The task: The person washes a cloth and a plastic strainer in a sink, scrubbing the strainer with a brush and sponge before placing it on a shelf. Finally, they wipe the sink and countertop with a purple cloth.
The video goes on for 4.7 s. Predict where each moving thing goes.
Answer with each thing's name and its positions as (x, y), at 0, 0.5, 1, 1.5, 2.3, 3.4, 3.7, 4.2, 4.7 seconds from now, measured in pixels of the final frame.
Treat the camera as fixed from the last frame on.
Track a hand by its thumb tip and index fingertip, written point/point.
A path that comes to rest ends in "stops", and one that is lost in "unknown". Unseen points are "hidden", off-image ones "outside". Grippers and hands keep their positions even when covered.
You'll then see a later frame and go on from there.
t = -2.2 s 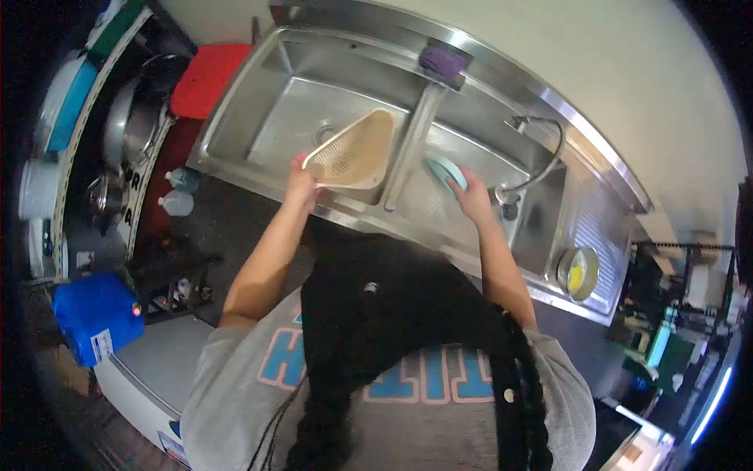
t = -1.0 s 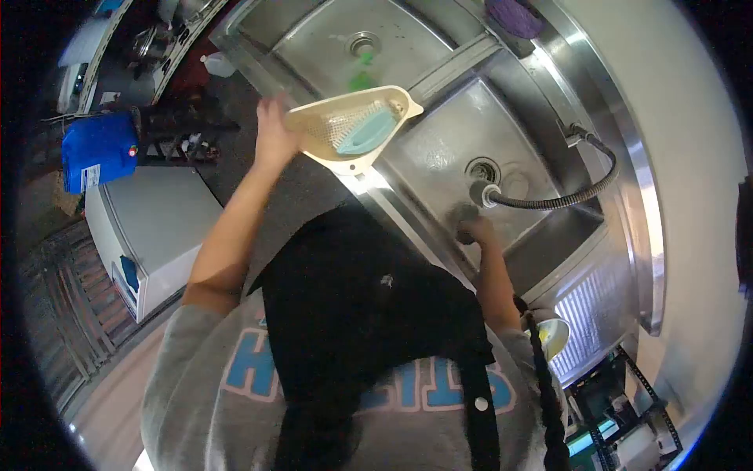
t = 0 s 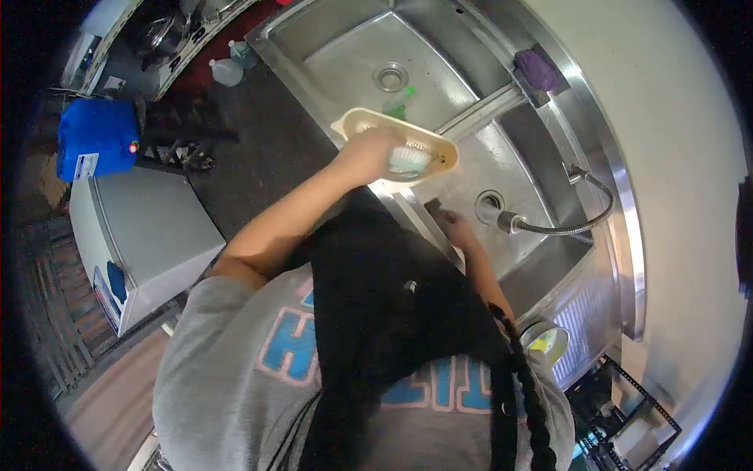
beige plastic triangular strainer: (400, 146) (390, 152) (409, 164) (414, 168) (411, 175) (410, 158) (403, 153) (400, 157) (398, 164)
light blue scrub brush: (408, 161) (408, 168) (408, 176) (408, 184) (415, 188) (419, 168) (406, 159) (401, 165) (399, 165)
steel wool scrubber: (434, 208) (378, 140) (383, 146) (405, 155) (411, 167) (418, 152) (404, 146) (395, 149) hidden
dark scouring pad: (539, 93) (539, 93) (539, 93) (539, 93) (539, 93) (538, 91) (524, 87) (442, 114) (362, 141)
purple cloth: (537, 69) (537, 69) (537, 69) (537, 69) (537, 69) (538, 68) (536, 76) (533, 94) (533, 94)
left hand: (386, 152)/(401, 139) (391, 178)/(385, 162) (389, 190)/(376, 175) (396, 205)/(407, 168) (401, 188)/(395, 164) (388, 159)/(395, 139) (368, 143)/(372, 111) (354, 133)/(368, 109) (359, 123)/(371, 108)
right hand: (446, 210)/(445, 205) (399, 155)/(390, 138) (396, 167)/(399, 161) (416, 185)/(411, 169) (419, 191)/(426, 179) (536, 90)/(547, 88) (521, 92)/(541, 97) (462, 129)/(470, 125) (375, 140)/(369, 130)

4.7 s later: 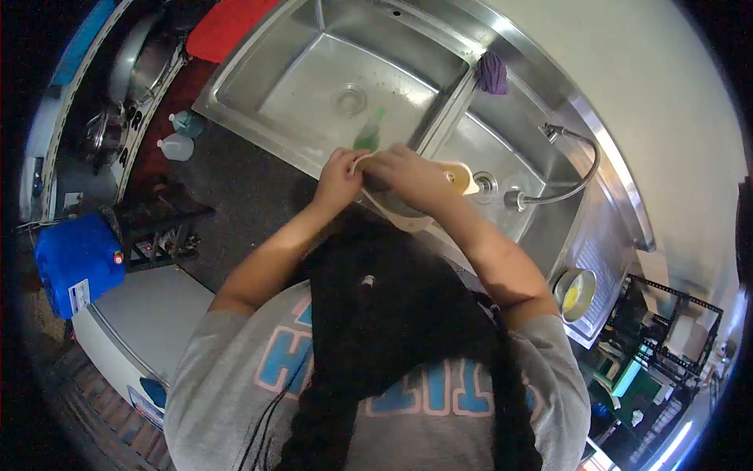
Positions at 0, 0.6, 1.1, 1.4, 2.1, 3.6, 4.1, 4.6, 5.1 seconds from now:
beige plastic triangular strainer: (414, 191) (412, 187) (418, 174) (404, 174) (274, 316) (116, 365) stops
light blue scrub brush: (420, 193) (415, 192) (427, 180) (411, 178) (278, 313) (110, 364) stops
steel wool scrubber: hidden hidden (408, 168) (390, 177) hidden hidden hidden hidden hidden
dark scouring pad: (375, 181) (375, 167) (379, 175) (366, 198) (279, 351) (124, 383) stops
clear plastic cup: hidden hidden hidden hidden (463, 195) (310, 104) (295, 77) (69, 89) hidden
left hand: (359, 162)/(365, 144) (366, 170)/(378, 154) (365, 182)/(366, 166) (357, 216)/(350, 197) (289, 360)/(274, 342) (131, 368)/(133, 371) (131, 283)/(130, 280) (100, 223)/(99, 218) unknown
right hand: (388, 176)/(378, 168) (470, 186)/(465, 181) (501, 191)/(498, 188) (505, 184)/(510, 181) (471, 173)/(464, 175) (358, 109)/(351, 115) (337, 93)/(329, 97) (126, 58)/(126, 57) (45, 147)/(45, 147)

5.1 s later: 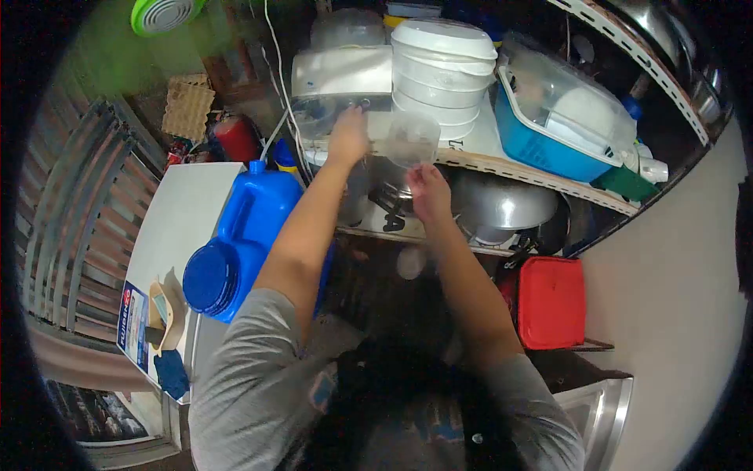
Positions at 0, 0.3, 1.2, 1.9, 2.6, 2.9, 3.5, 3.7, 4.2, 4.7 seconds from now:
clear plastic cup: (412, 139) (385, 114) (324, 120) hidden hidden hidden hidden hidden hidden hidden
left hand: (361, 125)/(361, 112) (350, 134)/(350, 124) (265, 219)/(259, 207) (300, 300)/(295, 283) outside outside outside outside outside outside
right hand: (424, 163)/(422, 161) (395, 146)/(396, 143) (410, 198)/(401, 197) (466, 333)/(465, 327) outside outside outside outside outside outside

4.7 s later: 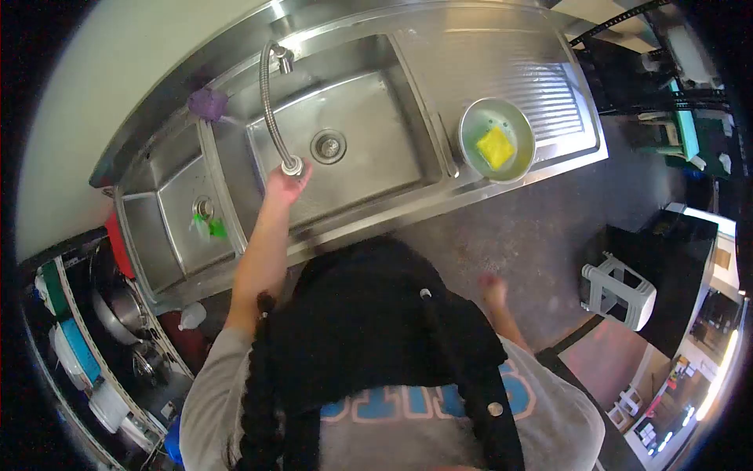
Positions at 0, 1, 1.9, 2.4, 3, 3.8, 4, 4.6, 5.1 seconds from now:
left hand: (288, 158)/(294, 154) (268, 184)/(274, 181) (300, 170)/(307, 161) (302, 176)/(305, 174) (311, 171)/(311, 165) (305, 150)/(310, 150) (301, 157)/(301, 158) (283, 173)/(287, 166) (263, 225)/(247, 205)
right hand: (481, 276)/(483, 272) (297, 154)/(292, 159) (288, 94)/(295, 71) (386, 343)/(396, 337) (362, 378)/(365, 374) (435, 359)/(447, 356) (458, 306)/(471, 298) (478, 96)/(485, 76) (272, 85)/(263, 74)

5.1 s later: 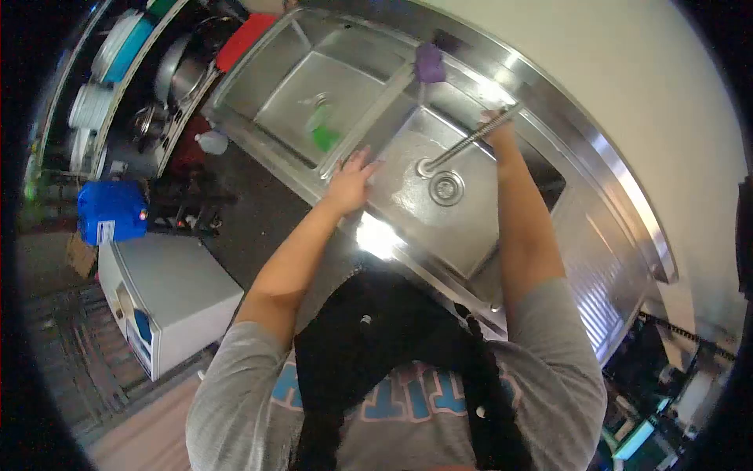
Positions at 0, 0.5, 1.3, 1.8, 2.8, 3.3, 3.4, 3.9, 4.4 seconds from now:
green spray bottle: (321, 132) (321, 132) (326, 114) (266, 117) (161, 367) (142, 376) (140, 375) (126, 361) (128, 351)
metal bowl with yellow sponge: (540, 317) (540, 317) (540, 318) (546, 294) (200, 218) (136, 294) (135, 305) (131, 335) (126, 333)
left hand: (366, 186)/(377, 161) (244, 249)/(241, 235) (316, 123)/(314, 114) (246, 117)/(239, 109) (147, 371)/(145, 371) (128, 378)/(129, 383) (125, 377)/(127, 383) (114, 362)/(114, 365) (115, 350)/(116, 355)
right hand: (481, 118)/(486, 104) (494, 110)/(490, 115) (522, 327)/(536, 332) (521, 281)/(529, 278) (200, 240)/(202, 225) (132, 288)/(130, 281) (130, 295)/(128, 290) (126, 326)/(124, 320) (124, 326)/(122, 317)

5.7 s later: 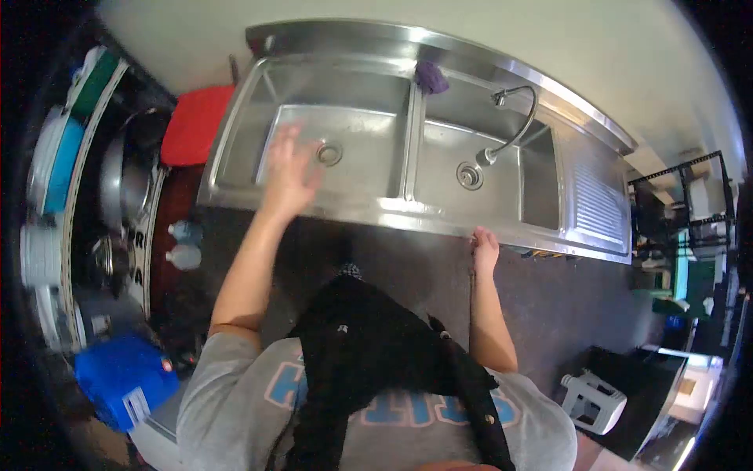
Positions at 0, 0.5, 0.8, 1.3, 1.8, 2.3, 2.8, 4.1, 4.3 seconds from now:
purple cloth: (431, 78) (428, 73) (410, 74) (504, 101) (522, 122) (513, 106) (535, 102) (530, 94) (539, 80)
left hand: (316, 167)/(315, 145) (356, 134)/(362, 130) (358, 123)/(362, 114) (489, 105)/(484, 85) (502, 98)/(504, 81) (488, 57)/(475, 68) (448, 30)/(476, 54) (421, 23)/(422, 10) (418, 9)/(416, 1)
right hand: (478, 224)/(475, 224) (441, 76)/(449, 77) (424, 83)/(429, 79) (517, 114)/(522, 103) (579, 122)/(589, 122) (607, 128)/(603, 117) (612, 139)/(582, 122) (619, 120)/(617, 106) (628, 109)/(627, 105)

